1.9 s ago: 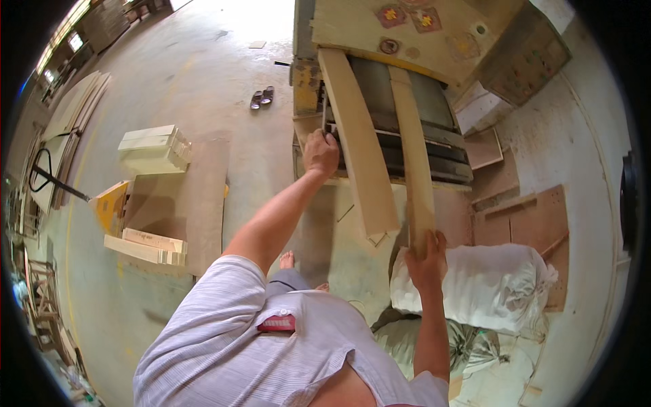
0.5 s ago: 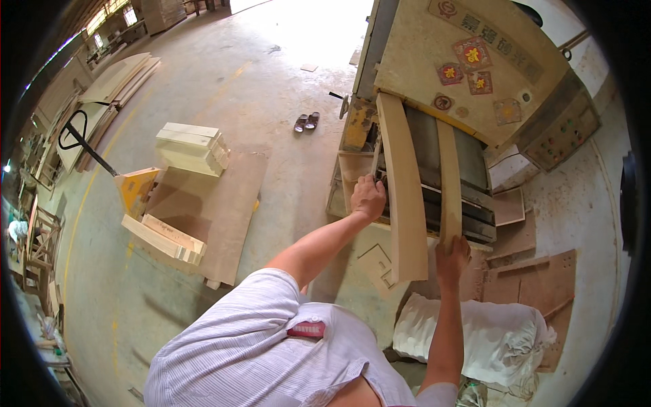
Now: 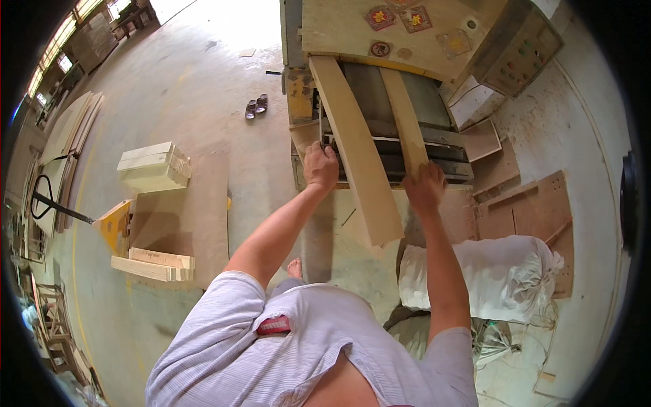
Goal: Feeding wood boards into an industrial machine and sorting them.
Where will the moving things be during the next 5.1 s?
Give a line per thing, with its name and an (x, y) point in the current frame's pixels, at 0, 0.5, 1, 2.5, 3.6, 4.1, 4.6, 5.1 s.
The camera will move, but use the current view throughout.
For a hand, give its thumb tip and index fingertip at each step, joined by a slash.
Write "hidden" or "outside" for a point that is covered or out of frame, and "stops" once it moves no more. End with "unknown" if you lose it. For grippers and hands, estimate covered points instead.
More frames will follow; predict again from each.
light wood board: (406, 122) (403, 115) (393, 80) (393, 80) (393, 80) (393, 80) (393, 80) hidden
light wood board: hidden hidden hidden (404, 209) (414, 191) (417, 173) (413, 153) (406, 133)
left hand: (327, 147)/(319, 143) (327, 145)/(319, 142) (329, 147)/(320, 144) (366, 193)/(370, 200) (364, 190)/(371, 195) (366, 193)/(374, 196) (369, 192)/(375, 195) (371, 194)/(376, 196)
right hand: (409, 179)/(423, 166) (403, 165)/(419, 155) (367, 221)/(392, 193) (427, 298)/(417, 282) (405, 284)/(424, 267) (413, 260)/(431, 242) (411, 233)/(428, 216) (409, 208)/(425, 193)

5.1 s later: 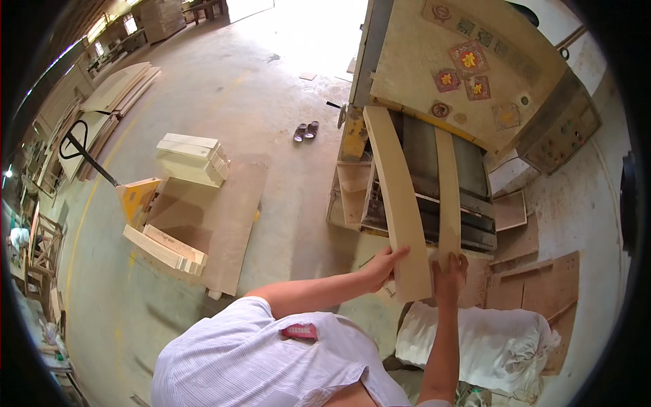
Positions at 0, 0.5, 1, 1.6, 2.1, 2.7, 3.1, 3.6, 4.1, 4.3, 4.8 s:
stack of light wood boards: (399, 198) (400, 195) (398, 198) (399, 196) (397, 211) (395, 212) (393, 210) (397, 207) (393, 203) stops
light wood board: (450, 198) (448, 188) (447, 179) stops
light wood board: hidden hidden hidden hidden (420, 216) (430, 216) (433, 228) (455, 262) (456, 260) (456, 256) (454, 225)
left hand: (406, 246)/(408, 249) (407, 240)/(409, 245) (407, 247)/(407, 251) (406, 252)/(408, 255) (410, 263)/(410, 261) (404, 262)/(405, 260) (402, 257)/(404, 256) (398, 247)/(399, 248) (390, 238)/(393, 242) stops
right hand: (434, 266)/(451, 255) (441, 244)/(452, 239) (449, 224)/(454, 223) (399, 287)/(424, 267) (452, 289)/(451, 276) (426, 293)/(447, 273) (415, 313)/(439, 293) (405, 356)/(430, 343) (407, 356)/(432, 343) (410, 349)/(436, 336) (424, 326)/(445, 311)

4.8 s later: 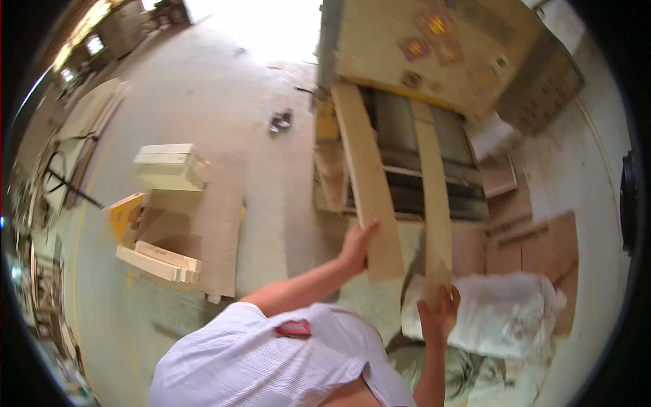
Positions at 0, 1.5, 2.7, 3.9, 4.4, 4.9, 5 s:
light wood board: (435, 201) (425, 164) (375, 141) stops
light wood board: hidden hidden (370, 163) (390, 176) (396, 191) (420, 238) (423, 241)
right hand: (421, 305)/(442, 287) (419, 234)/(437, 221) (389, 250)/(408, 229) (397, 278)/(420, 248) (403, 288)/(422, 268) (404, 345)/(426, 329) (404, 346)/(427, 330)

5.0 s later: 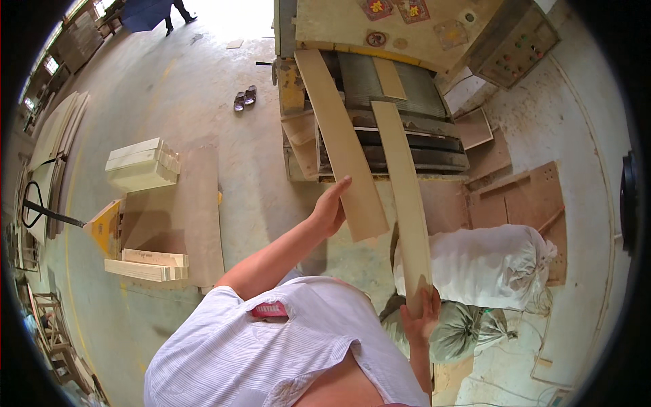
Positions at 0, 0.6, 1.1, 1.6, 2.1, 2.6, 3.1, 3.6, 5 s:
stack of light wood boards: (342, 140) (339, 139) (340, 137) (336, 133) (335, 129) (334, 129) (334, 130) (333, 124) (341, 133)
light wood board: (407, 198) (408, 178) (399, 154) (386, 133) (370, 122) (369, 113) (356, 110) (348, 83) (348, 83)
left hand: (345, 178)/(358, 183) (336, 173)/(355, 174) (337, 174)/(354, 180) (344, 170)/(359, 176) (349, 171)/(360, 175) (348, 175)/(360, 180) (348, 177)/(360, 182) (343, 177)/(360, 182) (361, 183)/(366, 183)
right hand: (403, 308)/(423, 289) (408, 280)/(427, 260) (406, 253)/(425, 233) (406, 228)/(423, 210) (405, 208)/(422, 192) (402, 188)/(417, 175) (396, 184)/(409, 172) (348, 212)/(372, 185) (394, 229)/(419, 204)

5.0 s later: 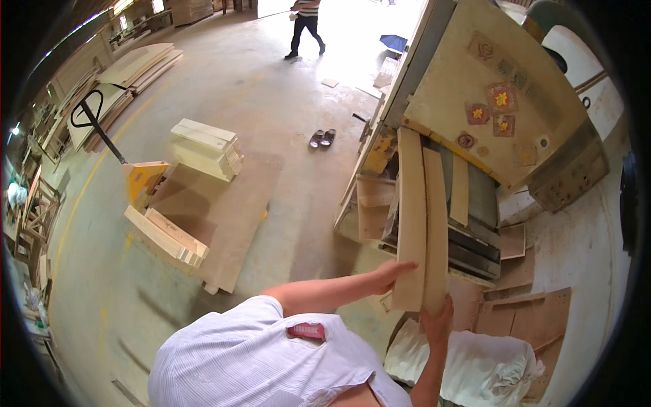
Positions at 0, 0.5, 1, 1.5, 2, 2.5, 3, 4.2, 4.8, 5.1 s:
stack of light wood boards: (412, 216) (391, 224) (318, 223) (277, 263) (282, 260) (280, 263) (268, 273) (257, 276) (263, 283) (246, 253)
light wood board: (436, 229) (433, 234) (432, 235) (417, 249) (437, 268) (443, 233) (444, 223) (449, 204) (451, 213) (448, 190)
left hand: (413, 262)/(414, 264) (390, 287)/(393, 280) (334, 284)/(340, 276) (285, 272)/(298, 273) (282, 265)/(294, 269) (287, 270)/(296, 270) (277, 276)/(287, 276) (266, 285)/(281, 281) (271, 293)/(285, 288) (283, 282)/(289, 276)
right hand: (421, 309)/(448, 294) (412, 320)/(440, 299) (408, 322)/(431, 306) (394, 343)/(417, 327) (392, 357)/(417, 345) (423, 312)/(444, 300) (432, 287)/(449, 277) (451, 242)/(457, 235) (427, 238)/(433, 230) (289, 313)/(303, 273)

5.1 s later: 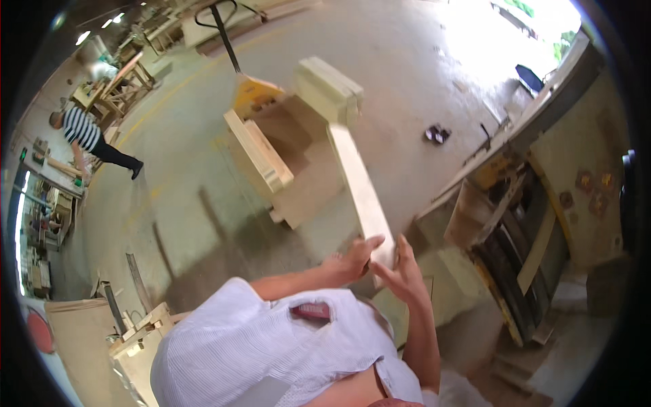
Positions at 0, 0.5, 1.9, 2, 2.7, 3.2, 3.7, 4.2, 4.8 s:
stack of light wood boards: (362, 193) (387, 154) (444, 182) (453, 184) (401, 204) (384, 202) (364, 194) (348, 195) (343, 184)
light wood board: hidden hidden (478, 207) (483, 231) (507, 305) (520, 287) (527, 273) (531, 262) (535, 255)
left hand: (380, 237)/(385, 236) (387, 182)/(402, 184) (432, 254)/(447, 242) (444, 253)/(460, 240) (406, 222)/(415, 217) (387, 211)/(397, 208) (372, 204)/(380, 201) (355, 201)/(365, 197) (354, 193)/(366, 188)
right hand: (373, 268)/(403, 239) (390, 265)/(409, 233) (428, 308)/(468, 299) (428, 324)/(465, 316) (438, 362)/(463, 364) (465, 340)/(484, 342) (484, 323)/(500, 324) (498, 309)/(510, 312) (514, 293)/(517, 295)

